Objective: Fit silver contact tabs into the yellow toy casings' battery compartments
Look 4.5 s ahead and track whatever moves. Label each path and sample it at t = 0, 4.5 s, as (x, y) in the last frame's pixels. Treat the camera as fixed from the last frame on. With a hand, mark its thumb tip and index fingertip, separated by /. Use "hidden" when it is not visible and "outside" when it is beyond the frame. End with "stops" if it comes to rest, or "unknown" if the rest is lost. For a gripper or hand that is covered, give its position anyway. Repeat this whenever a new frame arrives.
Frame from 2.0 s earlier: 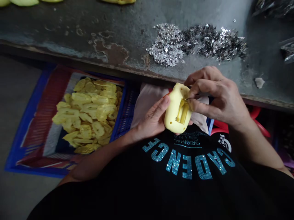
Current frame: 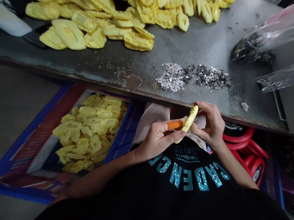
yellow toy casing: (188, 123) (158, 106)
left hand: (188, 135)/(189, 123) (143, 93)/(167, 92)
right hand: (189, 122)/(193, 104) (198, 94)/(195, 98)

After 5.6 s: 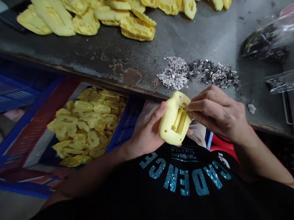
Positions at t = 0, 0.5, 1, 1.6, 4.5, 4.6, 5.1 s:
silver contact tab: (183, 108) (180, 110) (183, 111) (188, 113) hidden hidden hidden
right hand: (188, 113)/(184, 113) (189, 115)/(180, 114) (189, 122)/(182, 113) (193, 116)/(187, 116) (207, 98)/(206, 94) (203, 100)/(201, 98) (199, 103)/(194, 101)

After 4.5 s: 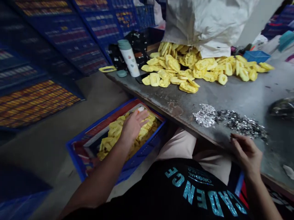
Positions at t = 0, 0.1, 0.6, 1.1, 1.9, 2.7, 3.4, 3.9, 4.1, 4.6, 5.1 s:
yellow toy casing: (188, 87) (188, 87) (189, 87) (209, 134) (202, 148) (202, 145) (209, 155) (209, 157) stops
silver contact tab: hidden hidden hidden hidden hidden (234, 141) (220, 145) (221, 146) stops
left hand: (139, 106)/(145, 109) (166, 96)/(164, 93) (186, 89)/(183, 87) (202, 128)/(198, 127) (204, 141)/(209, 145) (204, 133)/(211, 144) (211, 141)/(222, 150) (212, 142)/(224, 152) (213, 143)/(224, 153) stops
right hand: (233, 141)/(232, 137) (229, 142)/(227, 140) (225, 143)/(220, 140) (221, 132)/(218, 118) (247, 139)/(245, 140) (237, 142)/(236, 141) (221, 149)/(220, 147) (222, 152)/(220, 147) (224, 152)/(222, 148) (224, 154)/(220, 147) (227, 154)/(222, 149)

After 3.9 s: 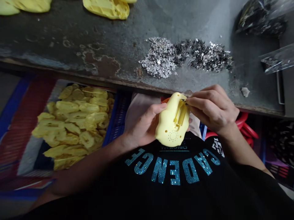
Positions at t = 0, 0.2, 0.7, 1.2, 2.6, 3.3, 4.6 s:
yellow toy casing: (173, 120) (174, 119) (175, 119) (175, 119) (148, 110) (157, 91) (158, 101)
silver contact tab: hidden hidden hidden hidden hidden (191, 84) (182, 88)
left hand: (169, 101)/(190, 103) (171, 101)/(190, 105) (175, 99)/(191, 100) (173, 100)/(191, 103) (150, 121)/(152, 88) (141, 83)/(165, 88) (144, 92)/(166, 94)
right hand: (187, 106)/(182, 102) (189, 105)/(185, 102) (189, 108)/(182, 103) (192, 106)/(186, 103) (174, 89)/(172, 84) (196, 82)/(194, 83) (187, 88)/(181, 88)

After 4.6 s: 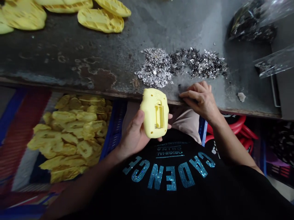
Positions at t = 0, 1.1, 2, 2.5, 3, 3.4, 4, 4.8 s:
yellow toy casing: (155, 113) (169, 127) (176, 131) (176, 132) (176, 132) (175, 131) (172, 134) (185, 123)
silver contact tab: (179, 96) (176, 118) (183, 123) (183, 125) (181, 124) (184, 123) (182, 127) hidden
left hand: (140, 107)/(163, 103) (156, 116)/(180, 113) (172, 123)/(188, 117) (171, 120)/(188, 120) (171, 121)/(189, 119) (170, 121)/(189, 119) (162, 128)/(184, 119) (178, 143)/(181, 124)
right hand: (183, 95)/(178, 96) (181, 122)/(177, 121) (187, 129)/(181, 125) (188, 129)/(184, 128) (188, 129)/(177, 126) (190, 125)/(183, 128) (188, 132)/(179, 129) (184, 124)/(191, 108)

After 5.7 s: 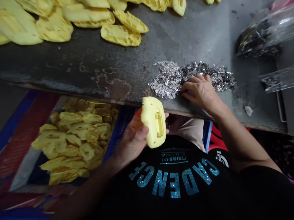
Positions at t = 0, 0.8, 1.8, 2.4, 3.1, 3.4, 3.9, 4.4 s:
yellow toy casing: (154, 122) (160, 124) (160, 127) (165, 127) (166, 130) (168, 133) (180, 144) (183, 144)
silver contact tab: hidden hidden hidden (188, 105) (188, 115) (188, 120) (188, 133) (189, 133)
left hand: (148, 122)/(156, 107) (155, 127)/(161, 108) (154, 133)/(162, 112) (159, 131)/(166, 112) (161, 133)/(166, 115) (162, 134)/(170, 116) (173, 142)/(187, 135) (182, 147)/(190, 124)
right hand: (183, 90)/(182, 93) (185, 92)/(183, 94) (188, 102)/(187, 104) (189, 102)/(188, 105) (192, 113)/(191, 116) (194, 113)/(193, 119) (190, 133)/(191, 135) (188, 131)/(185, 134)

